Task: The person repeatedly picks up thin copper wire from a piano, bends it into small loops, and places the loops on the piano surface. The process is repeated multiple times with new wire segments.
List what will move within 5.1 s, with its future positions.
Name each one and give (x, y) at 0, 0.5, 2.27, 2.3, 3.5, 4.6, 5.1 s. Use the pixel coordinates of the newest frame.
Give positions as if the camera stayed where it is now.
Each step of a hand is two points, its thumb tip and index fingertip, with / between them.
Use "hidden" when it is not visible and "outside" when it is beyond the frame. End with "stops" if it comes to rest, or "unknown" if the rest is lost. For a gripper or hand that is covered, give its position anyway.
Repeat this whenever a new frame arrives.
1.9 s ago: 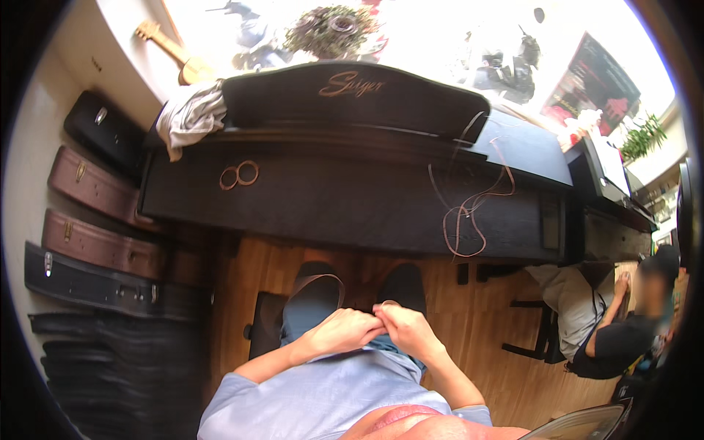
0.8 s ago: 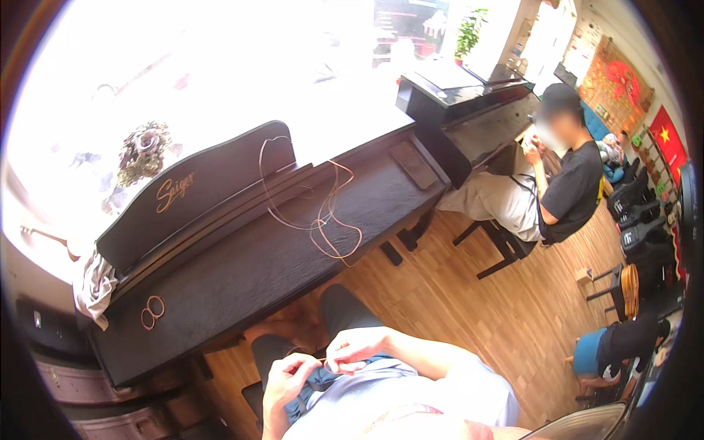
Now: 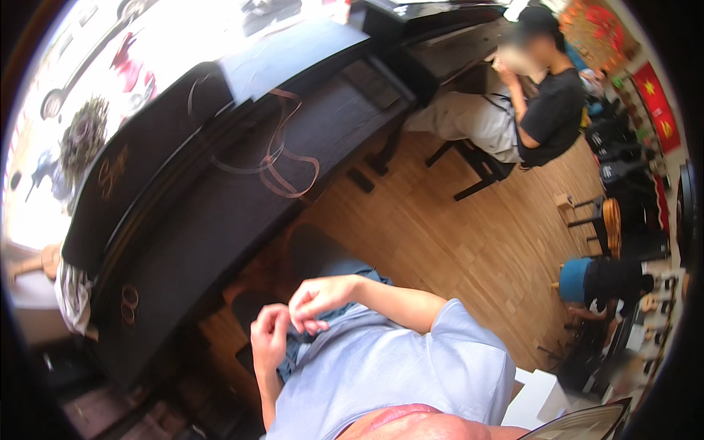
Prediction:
coiled copper wire: (293, 318) (284, 292) (278, 288) stops
left hand: (284, 312)/(287, 312) (268, 286)/(279, 291) (265, 281)/(272, 281) (265, 281)/(271, 281) (267, 281)/(273, 281) (269, 280)/(274, 274) (265, 280)/(271, 274)
right hand: (296, 319)/(304, 331) (277, 283)/(274, 284) (280, 279)/(281, 277) (280, 279)/(281, 278) (289, 286)/(284, 282) (283, 274)/(278, 271) (285, 280)/(288, 281)

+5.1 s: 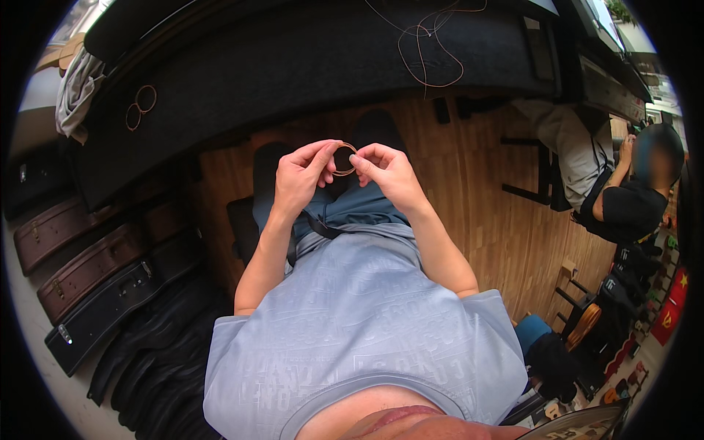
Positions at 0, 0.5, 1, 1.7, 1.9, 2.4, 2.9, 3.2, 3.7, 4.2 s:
coiled copper wire: (343, 158) (344, 168) (344, 162) (346, 155) (341, 155) (348, 169) (348, 154) (347, 155) (336, 155) (319, 136)
left hand: (330, 146)/(339, 143) (339, 151)/(347, 148) (337, 154)/(342, 147) (338, 151)/(341, 149) (335, 151)/(336, 147) (335, 153)/(343, 153) (333, 151)/(342, 154) (338, 153)/(347, 155) (323, 150)/(331, 148) (301, 126)/(310, 126)
right hand: (354, 159)/(352, 161) (363, 178)/(352, 177) (351, 162)/(342, 152) (356, 158)/(353, 153) (357, 161)/(353, 155) (359, 181)/(357, 173) (362, 154)/(362, 144) (359, 150)/(355, 139) (356, 154)/(351, 148) (402, 127)/(352, 132)

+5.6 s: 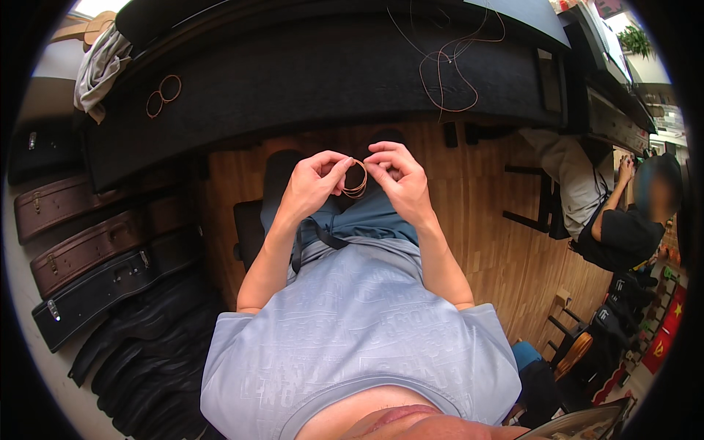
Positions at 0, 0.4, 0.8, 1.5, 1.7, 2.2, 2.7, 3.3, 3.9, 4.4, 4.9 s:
coiled copper wire: (353, 177) (352, 176) (350, 164) (351, 170) (354, 178) (357, 175) (358, 174) (360, 169) (213, 86) (196, 65) (168, 78)
left hand: (348, 161)/(352, 164) (346, 160)/(351, 162) (340, 155)/(346, 149) (339, 156)/(339, 148) (335, 157)/(336, 149) (345, 166)/(350, 161) (345, 172)/(352, 152) (342, 170)/(347, 161) (197, 95)/(199, 90) (189, 79)/(184, 78) (133, 75)/(149, 73)
right hand: (372, 164)/(370, 156) (372, 164)/(370, 150) (366, 173)/(361, 165) (366, 168)/(358, 161) (367, 170)/(357, 169) (371, 169)/(363, 166) (371, 166)/(364, 163) (373, 163)/(366, 158) (379, 159)/(377, 141) (388, 165)/(387, 147) (388, 166)/(388, 148)

